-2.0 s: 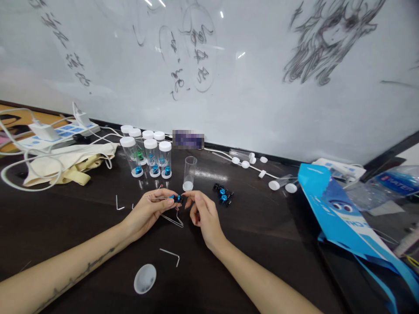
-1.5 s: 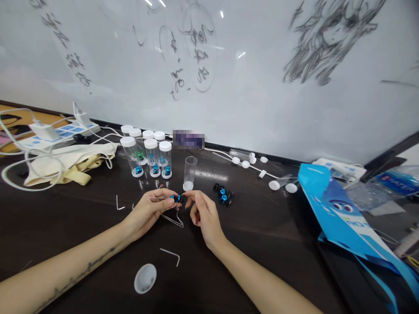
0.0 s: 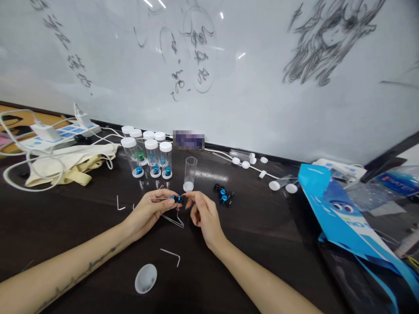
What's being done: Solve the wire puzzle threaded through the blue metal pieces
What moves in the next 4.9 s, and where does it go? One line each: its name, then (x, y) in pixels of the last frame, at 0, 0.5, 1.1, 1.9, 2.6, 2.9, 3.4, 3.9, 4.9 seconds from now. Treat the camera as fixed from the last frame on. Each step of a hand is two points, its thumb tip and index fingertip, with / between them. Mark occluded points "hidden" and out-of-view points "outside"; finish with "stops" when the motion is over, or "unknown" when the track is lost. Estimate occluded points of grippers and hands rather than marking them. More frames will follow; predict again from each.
right hand: (196, 194)/(184, 198) (196, 193)/(184, 198) (197, 193)/(184, 198) (197, 192)/(184, 197) (198, 193)/(185, 196) (197, 192)/(184, 195) (197, 193)/(184, 197) (196, 193)/(183, 198) (185, 199)/(181, 200)

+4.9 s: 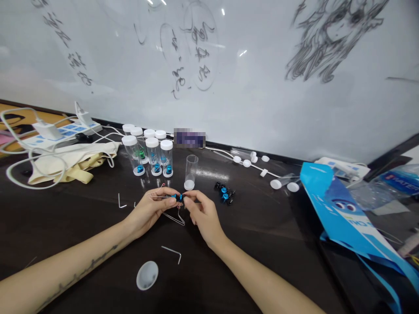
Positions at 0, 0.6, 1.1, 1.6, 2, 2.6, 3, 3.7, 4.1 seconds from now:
bent wire with blue and black metal pieces: (179, 198) (180, 200) (179, 197) (171, 197) (174, 205) (202, 154) (198, 158) hidden hidden
left hand: (178, 200)/(178, 193) (180, 203)/(180, 198) (179, 199)/(178, 194) (174, 193)/(178, 193) (176, 196)/(183, 199) (191, 178)/(189, 162) (202, 173)/(200, 159) (199, 170)/(203, 155) (201, 176)/(206, 165)
right hand: (186, 198)/(182, 198) (184, 200)/(185, 209) (190, 197)/(190, 220) (179, 213)/(174, 210) (193, 194)/(187, 188) (226, 138)/(222, 143) (221, 142)/(215, 141) (213, 164)/(201, 166) (200, 172)/(201, 178)

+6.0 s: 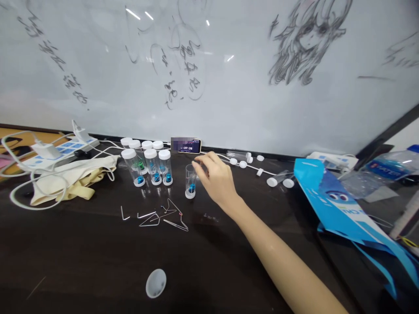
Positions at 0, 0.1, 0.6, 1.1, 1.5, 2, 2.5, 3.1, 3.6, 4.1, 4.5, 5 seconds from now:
clear plastic tube with white base: (191, 181) (191, 181) (191, 181) (191, 181) (191, 181) (194, 181) (193, 183) (192, 183) (191, 183) (190, 182) (181, 167) (175, 168)
white plastic tube cap: (260, 172) (260, 172) (247, 166) (236, 161) (228, 157) (197, 165) (196, 167) (194, 168) (193, 168) (191, 167) (184, 156) (176, 154)
right hand: (197, 162)/(195, 162) (213, 153)/(210, 151) (247, 170)/(249, 159) (247, 174)/(253, 170) (223, 155)/(225, 162) (195, 164)/(190, 160) (195, 171)/(186, 162) (195, 171)/(184, 163) (193, 171)/(183, 162) (193, 172)/(181, 159) (230, 147)/(228, 139) (267, 168)/(275, 170)

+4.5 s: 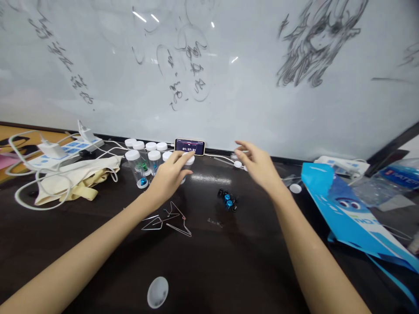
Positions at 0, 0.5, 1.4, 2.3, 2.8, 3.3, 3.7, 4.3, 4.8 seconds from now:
clear plastic tube with white base: (186, 171) (179, 172) (179, 173) (178, 176) (175, 169) stops
white plastic tube cap: (189, 160) (181, 157) hidden hidden hidden (175, 154) stops
clear plastic tube with white base: (284, 184) (284, 184) (257, 172) (202, 169) (192, 182) stops
round blue metal piece: (229, 203) (229, 203) (229, 203) (229, 203) (229, 203) (229, 203) (229, 203) (217, 206) (195, 236)
bent silver wire: (153, 224) (153, 224) (153, 224) (153, 224) (153, 224) hidden hidden hidden (173, 225)
left hand: (189, 169)/(196, 153) (184, 167)/(189, 152) (187, 166)/(186, 147) (179, 164)/(186, 152) (178, 160)/(185, 147) (171, 215)/(180, 211) (175, 228)/(183, 225) (171, 225)/(170, 236) (170, 219)/(172, 226)
right hand: (236, 151)/(234, 142) (274, 173)/(281, 175) (255, 169)/(259, 166) (200, 179)/(200, 171) (193, 198)/(192, 186) (234, 207)/(234, 206) (220, 222)/(220, 228) (217, 208)/(215, 208) (195, 238)/(194, 229)

